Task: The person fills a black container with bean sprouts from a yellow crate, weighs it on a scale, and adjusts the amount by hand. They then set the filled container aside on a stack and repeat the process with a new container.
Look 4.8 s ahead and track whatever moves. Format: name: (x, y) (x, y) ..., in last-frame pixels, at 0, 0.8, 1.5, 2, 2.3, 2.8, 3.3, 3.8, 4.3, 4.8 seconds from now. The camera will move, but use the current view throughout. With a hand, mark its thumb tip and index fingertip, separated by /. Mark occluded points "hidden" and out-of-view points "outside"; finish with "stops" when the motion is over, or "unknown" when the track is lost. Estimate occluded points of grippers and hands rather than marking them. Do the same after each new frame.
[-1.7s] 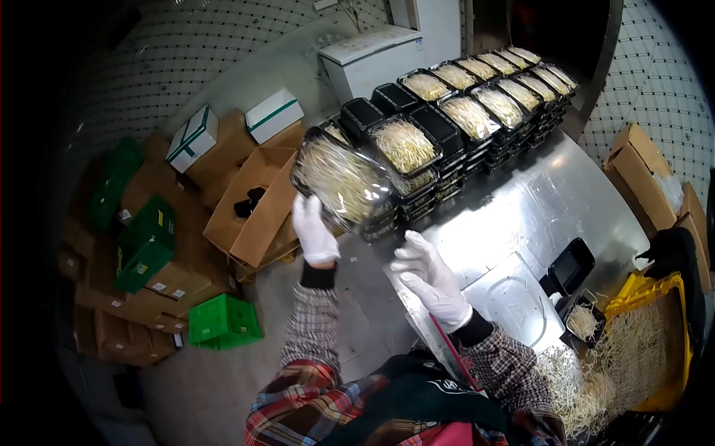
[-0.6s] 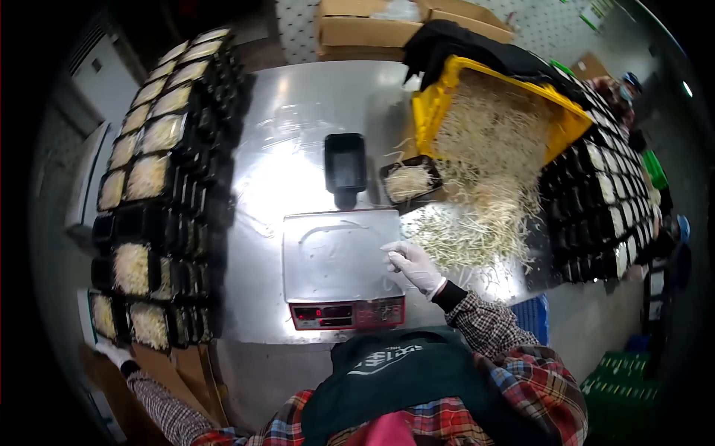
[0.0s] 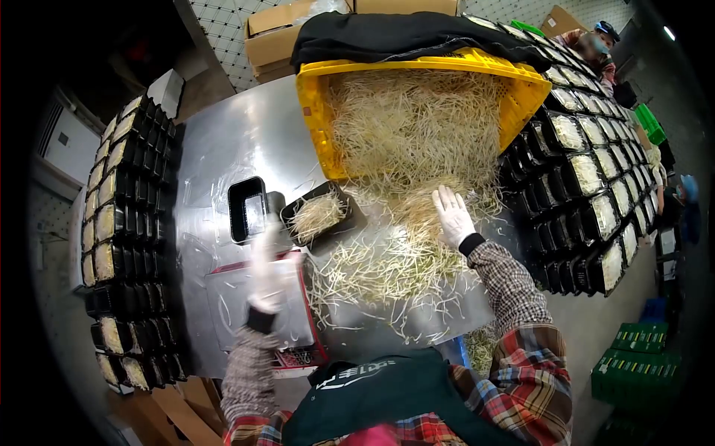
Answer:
black container of bean sprouts: (317, 214) (317, 214) (317, 214) (318, 214) (317, 216) (323, 205) (275, 292) (264, 307) stops
bunch of bean sprouts: (419, 206) (434, 205) (435, 202) (376, 238) (376, 238) (412, 200) (265, 298) (247, 320) (261, 316) (247, 322)
left hand: (298, 255)/(280, 228) (413, 207)/(412, 196) (380, 248)/(387, 236) (300, 231)/(290, 228) (286, 224)/(281, 226) (290, 209)/(287, 206) (254, 281)/(256, 272) (264, 327)/(236, 291) (262, 317)/(249, 286) (227, 335)/(221, 298)
right hand: (438, 229)/(436, 190) (455, 204)/(440, 172) (457, 203)/(447, 188) (395, 257)/(387, 203) (396, 252)/(381, 208) (428, 220)/(418, 202) (281, 309)/(252, 279) (274, 320)/(240, 288) (300, 293)/(302, 289) (380, 252)/(377, 246)

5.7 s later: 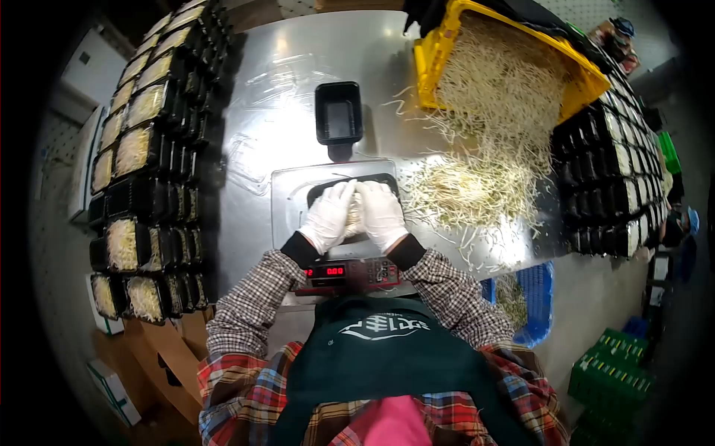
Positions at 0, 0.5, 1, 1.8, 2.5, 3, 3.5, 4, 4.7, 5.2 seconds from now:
left hand: (360, 225)/(352, 179) (359, 240)/(348, 180) (326, 208)/(323, 181) (352, 204)/(347, 187) (347, 206)/(343, 183) (240, 171)/(231, 161) (236, 179)/(233, 181) (240, 163)/(242, 167) (249, 167)/(243, 170) (257, 172)/(249, 174)
right hand: (363, 203)/(357, 187) (464, 202)/(473, 186) (495, 172)/(493, 172) (358, 210)/(354, 185) (358, 203)/(351, 178) (420, 191)/(409, 172) (344, 201)/(322, 170) (440, 156)/(439, 132) (484, 194)/(481, 185) (528, 181)/(525, 174)

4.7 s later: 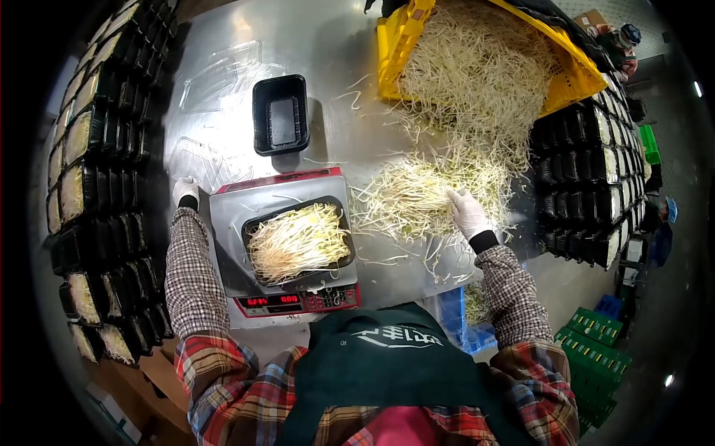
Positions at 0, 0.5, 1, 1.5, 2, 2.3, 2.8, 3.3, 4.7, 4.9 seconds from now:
clear plastic lid: (197, 164) (194, 161) (145, 174) (284, 211) (194, 217) (180, 223) (238, 231) (284, 197) (281, 205) (259, 220)
left hand: (194, 178)/(189, 182) (202, 184)/(194, 187) (138, 210)/(137, 207) (248, 247)/(272, 236) (194, 278)/(207, 260) (187, 288)/(194, 273) (211, 273)/(222, 267) (258, 265)/(280, 259) (250, 238)/(269, 218) (245, 261)/(257, 266)
right hand: (453, 203)/(449, 192) (505, 196)/(502, 187) (457, 195)/(446, 174) (314, 242)/(297, 232) (325, 240)/(320, 188) (293, 253)/(260, 245) (392, 207)/(377, 187) (328, 242)/(312, 222) (395, 219)/(390, 204) (367, 237)/(361, 212)

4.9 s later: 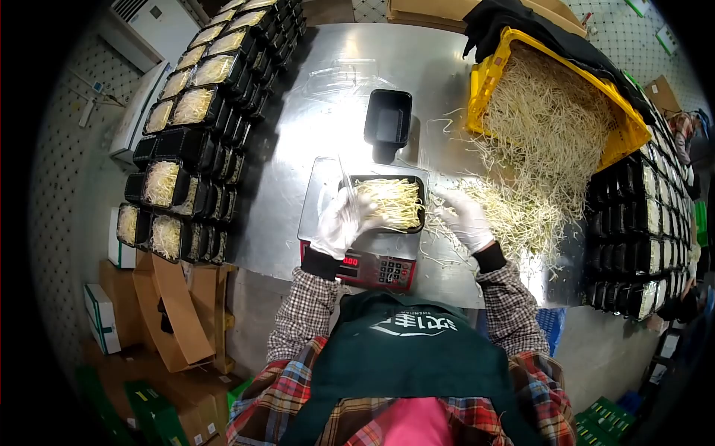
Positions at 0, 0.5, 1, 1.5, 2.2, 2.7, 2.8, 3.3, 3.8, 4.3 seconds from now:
black container of bean sprouts: (383, 204) (383, 204) (383, 204) (380, 204) (382, 212) (367, 212) (362, 213) (365, 209) (303, 218) (274, 254)
clear plastic lid: (349, 192) (357, 202) (370, 213) (379, 201) (380, 211) (363, 212) (358, 213) (360, 208) (304, 219) (274, 264)
bunch of bean sprouts: (389, 203) (389, 203) (389, 203) (383, 204) (381, 212) (366, 213) (354, 215) (352, 215) hidden hidden
left hand: (342, 192)/(352, 194) (340, 202)/(355, 204) (342, 225)/(348, 206) (346, 177)/(345, 172) (343, 198)/(337, 202) (327, 231)/(342, 237) (340, 231)/(352, 234) (337, 227)/(335, 230) (310, 235)/(301, 242) (285, 262)/(275, 269)
right hand: (438, 211)/(438, 189) (492, 206)/(498, 193) (410, 218)/(405, 184) (413, 174)/(412, 165) (416, 205)/(424, 193) (400, 204)/(419, 174) (363, 189)/(375, 160) (339, 193)/(345, 168) (315, 208)/(307, 177) (277, 264)/(271, 257)

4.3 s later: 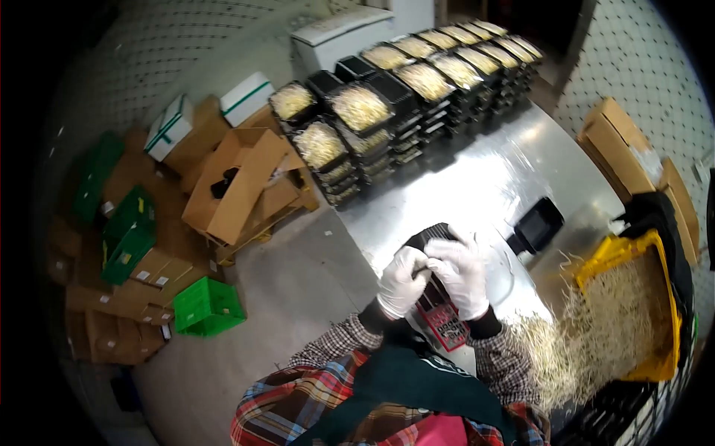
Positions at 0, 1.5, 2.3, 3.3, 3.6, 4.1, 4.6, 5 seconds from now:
black container of bean sprouts: (430, 254) (318, 128) stops
clear plastic lid: (430, 262) (318, 127) stops
yellow crate of bean sprouts: (623, 307) (623, 307) (623, 307) (625, 303) (616, 289) (590, 271) (612, 286) (612, 286)
black cloth: (661, 223) (661, 223) (661, 223) (688, 301) (682, 292) (664, 247) (681, 308) (681, 308)
left hand: (429, 266)/(422, 264) (420, 145)/(418, 127) (573, 259)/(592, 237) (630, 240)/(630, 228) (611, 205)/(610, 194) (597, 185)/(592, 170) (617, 285)/(629, 271) (566, 372)/(592, 364)
right hand: (430, 263)/(430, 255) (537, 318)/(541, 311) (556, 398)/(574, 403) (675, 340)/(681, 332) (675, 327)/(677, 327) (611, 377)/(616, 374) (592, 381)/(594, 380) (591, 380)/(596, 373)

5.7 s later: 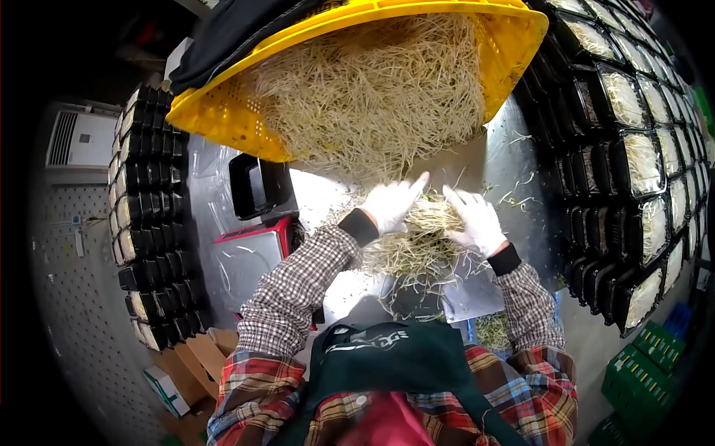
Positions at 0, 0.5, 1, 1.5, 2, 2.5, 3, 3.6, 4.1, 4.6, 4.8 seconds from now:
bunch of bean sprouts: (430, 215) (380, 226) (361, 218) (355, 219) (374, 224) (341, 234) (354, 232) (363, 227) (369, 240) (348, 226) (337, 252)
left hand: (409, 217)/(424, 175) (351, 237)/(347, 183) (345, 245)/(326, 188) (346, 245)/(336, 207) (348, 255)/(343, 224) (346, 251)/(318, 214) (337, 245)/(333, 231) (318, 227)/(321, 212) (352, 244)/(351, 233) (343, 281)/(318, 250) (351, 276)/(337, 262)
right hand: (452, 227)/(447, 185) (412, 240)/(404, 186) (383, 219)/(361, 194) (381, 232)/(364, 189) (410, 216)/(396, 192) (369, 263)/(337, 211) (377, 228)/(356, 202) (384, 224)/(373, 204) (384, 235)/(380, 229) (363, 241)/(351, 214) (360, 281)/(340, 220)

